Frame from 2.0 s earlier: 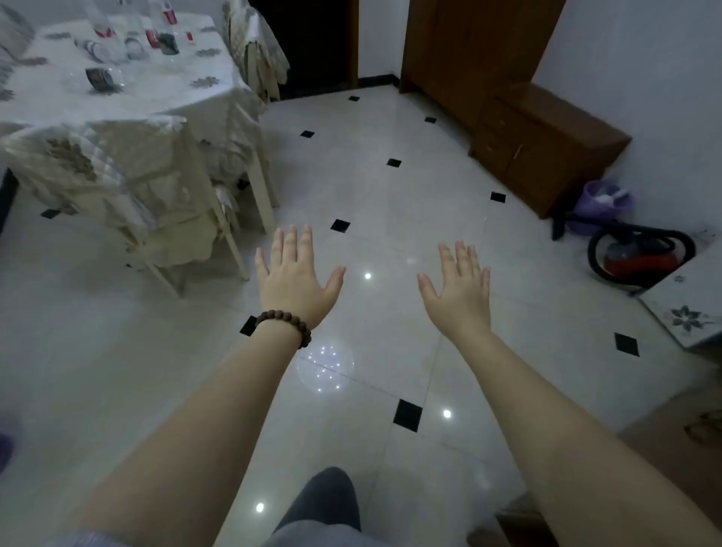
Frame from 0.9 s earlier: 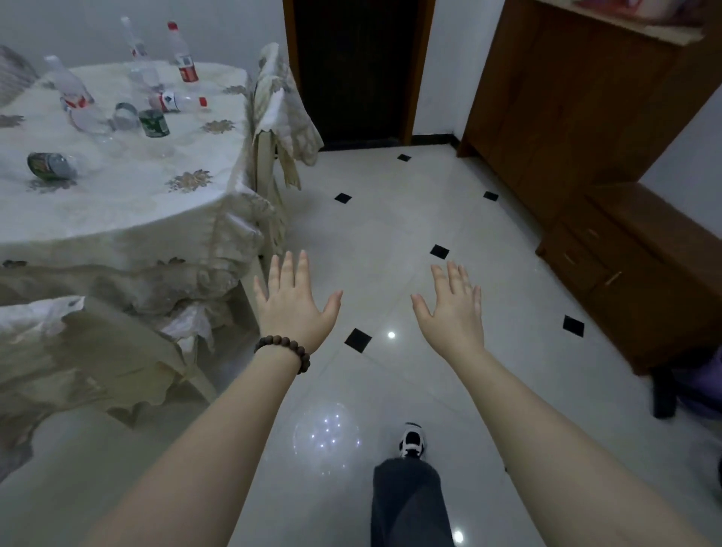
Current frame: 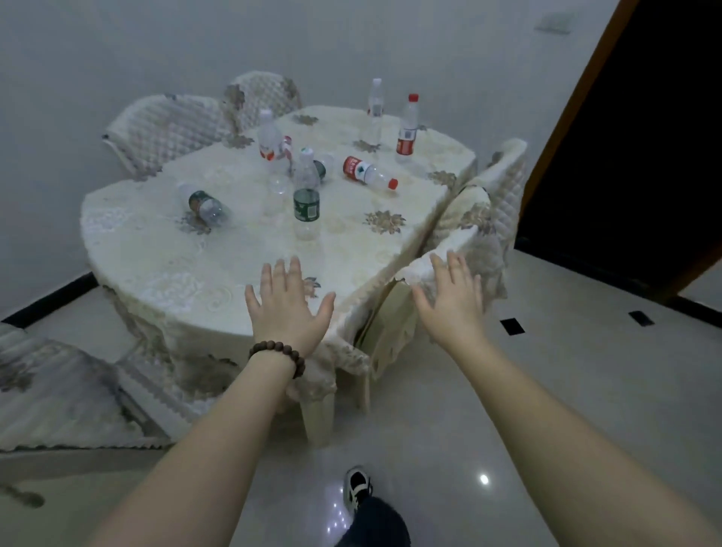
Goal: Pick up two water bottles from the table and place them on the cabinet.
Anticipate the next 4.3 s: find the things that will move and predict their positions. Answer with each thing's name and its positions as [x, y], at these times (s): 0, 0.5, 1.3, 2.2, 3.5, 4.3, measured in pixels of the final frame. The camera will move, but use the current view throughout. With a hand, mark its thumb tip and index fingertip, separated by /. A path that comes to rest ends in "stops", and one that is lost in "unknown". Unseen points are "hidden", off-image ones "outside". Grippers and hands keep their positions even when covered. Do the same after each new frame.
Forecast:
green-label water bottle: [306, 199] [306, 199] [302, 192] [328, 166] [304, 325] hidden
red-cap water bottle: [365, 173] [365, 173] [365, 173] [363, 180] [290, 247] hidden
left hand: [328, 290]/[291, 256] [315, 193]/[280, 176] [325, 188]/[297, 188] [349, 173]/[328, 158] [327, 302]/[301, 327] unknown
right hand: [417, 282]/[436, 252] [382, 181]/[390, 164] [364, 170]/[355, 155] [370, 175]/[348, 169] [311, 267]/[289, 258] unknown

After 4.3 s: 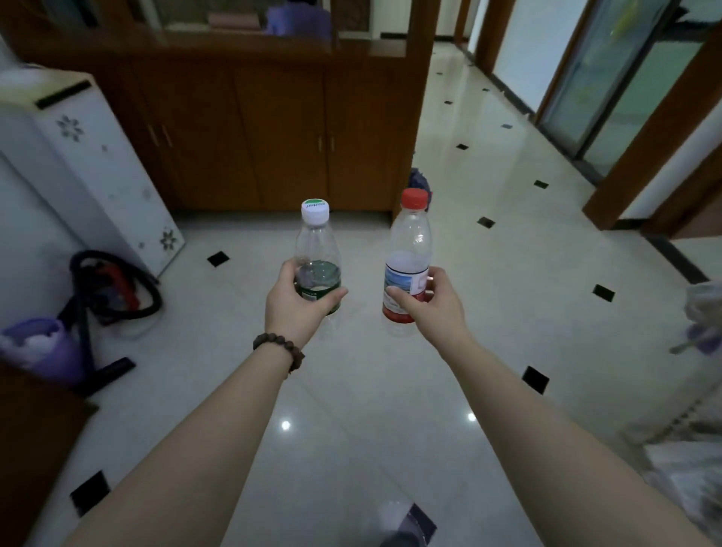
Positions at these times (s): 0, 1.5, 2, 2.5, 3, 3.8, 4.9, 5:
green-label water bottle: [318, 265] [112, 48] outside outside outside outside hidden hidden
red-cap water bottle: [407, 262] [171, 53] outside outside [167, 3] outside hidden hidden
left hand: [346, 288]/[312, 259] [130, 56]/[111, 48] outside [148, 3]/outside [148, 5]/outside [138, 9]/outside [278, 111]/[298, 102] [280, 129]/[303, 121]
right hand: [390, 286]/[414, 269] [164, 62]/[179, 60] [162, 7]/[175, 5] [161, 8]/[173, 7] [161, 14]/[175, 11] [167, 13]/[184, 9] [279, 125]/[298, 128] [275, 148]/[292, 154]

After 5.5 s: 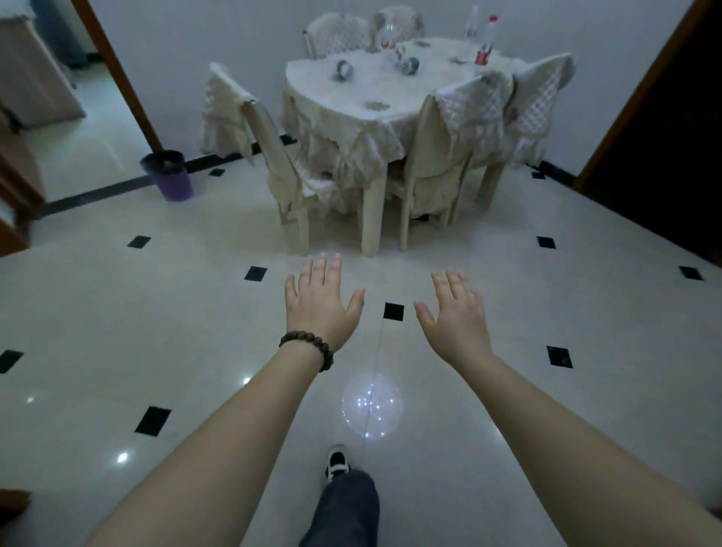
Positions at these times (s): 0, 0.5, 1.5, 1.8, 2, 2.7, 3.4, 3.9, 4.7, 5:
green-label water bottle: [343, 70] [343, 70] [343, 70] [343, 70] [343, 70] [345, 67] [359, 49] [376, 44] [432, 54] [455, 79]
green-label water bottle: [410, 65] [410, 65] [410, 65] [410, 65] [410, 65] [413, 61] [415, 57] [422, 46] [464, 71] [468, 109]
left hand: [358, 284]/[333, 250] [359, 156]/[342, 137] [376, 68]/[363, 60] [359, 60]/[348, 53] [355, 54]/[345, 48] [358, 60]/[338, 67] [369, 54]/[357, 49] [384, 52]/[373, 44] [429, 64]/[435, 54] [443, 88]/[459, 78]
right hand: [419, 299]/[436, 271] [407, 170]/[421, 155] [409, 64]/[415, 56] [392, 62]/[397, 54] [389, 59]/[396, 53] [403, 50]/[419, 58] [406, 55]/[418, 57] [409, 47]/[426, 43] [439, 68]/[464, 67] [443, 100]/[466, 104]

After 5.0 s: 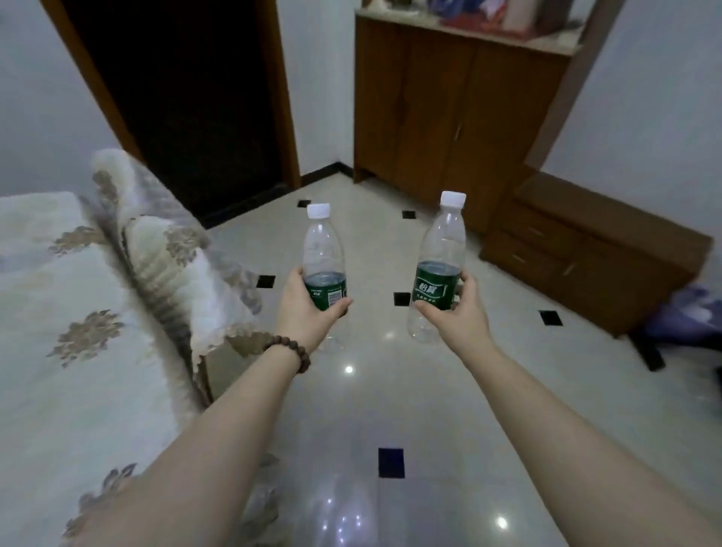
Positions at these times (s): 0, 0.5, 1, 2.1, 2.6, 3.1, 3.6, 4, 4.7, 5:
green-label water bottle: [325, 276] [639, 343] outside outside outside outside outside outside outside outside
green-label water bottle: [438, 271] outside outside outside outside hidden hidden hidden hidden hidden
left hand: [352, 299]/[315, 270] [664, 382]/[624, 325] outside outside outside outside outside outside outside outside
right hand: [415, 302]/[451, 268] outside outside outside outside unknown

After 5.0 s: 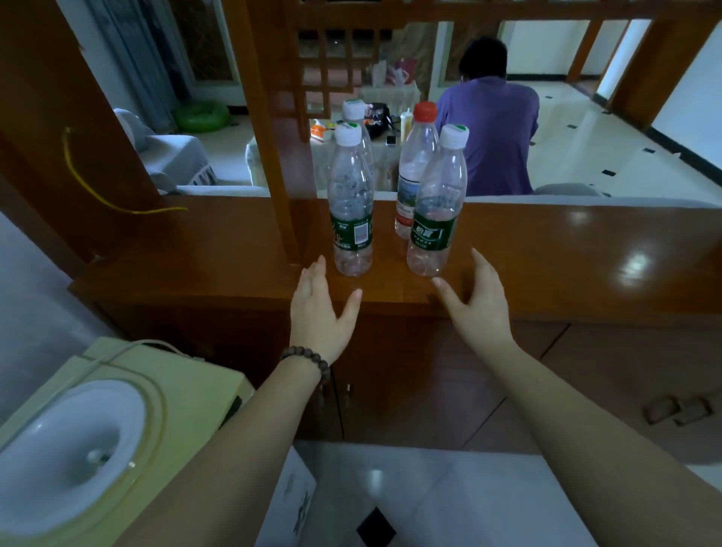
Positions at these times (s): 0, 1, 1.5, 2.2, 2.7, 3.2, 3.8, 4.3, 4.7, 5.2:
left hand: [358, 287]/[319, 252] outside unknown
right hand: [435, 277]/[475, 245] outside unknown

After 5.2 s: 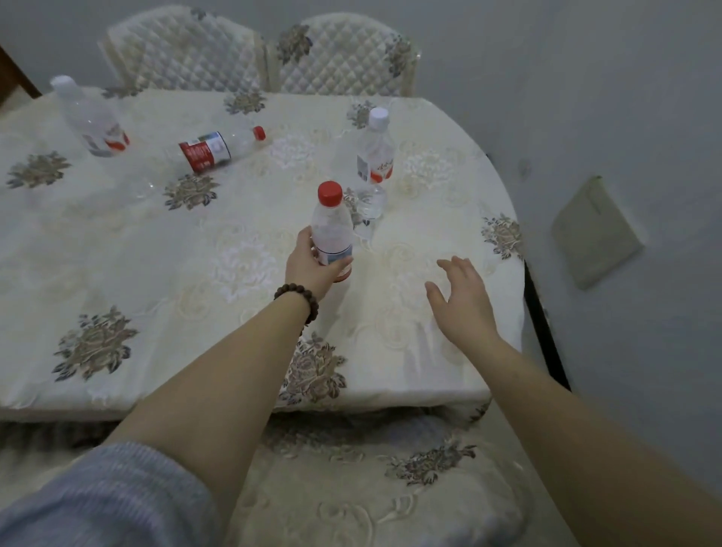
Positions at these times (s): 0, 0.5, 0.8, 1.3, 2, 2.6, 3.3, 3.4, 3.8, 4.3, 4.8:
red-cap water bottle: [332, 233] [358, 213] [402, 217] [362, 233] [347, 228] [415, 402] hidden hidden hidden hidden hidden
white-cap water bottle with red and white label: [375, 166] [375, 166] [375, 166] [375, 166] [373, 164] [391, 248] outside hidden hidden hidden hidden
left hand: [350, 257]/[322, 230] [385, 235]/[349, 219] [433, 233]/[392, 227] [393, 239]/[352, 243] [375, 226]/[342, 238] [425, 359]/[414, 419] unknown
right hand: [431, 282]/[440, 260] [481, 263]/[487, 236] [513, 243]/[508, 211] [429, 209]/[424, 160] [380, 179]/[367, 156] [412, 267]/[366, 242] outside unknown

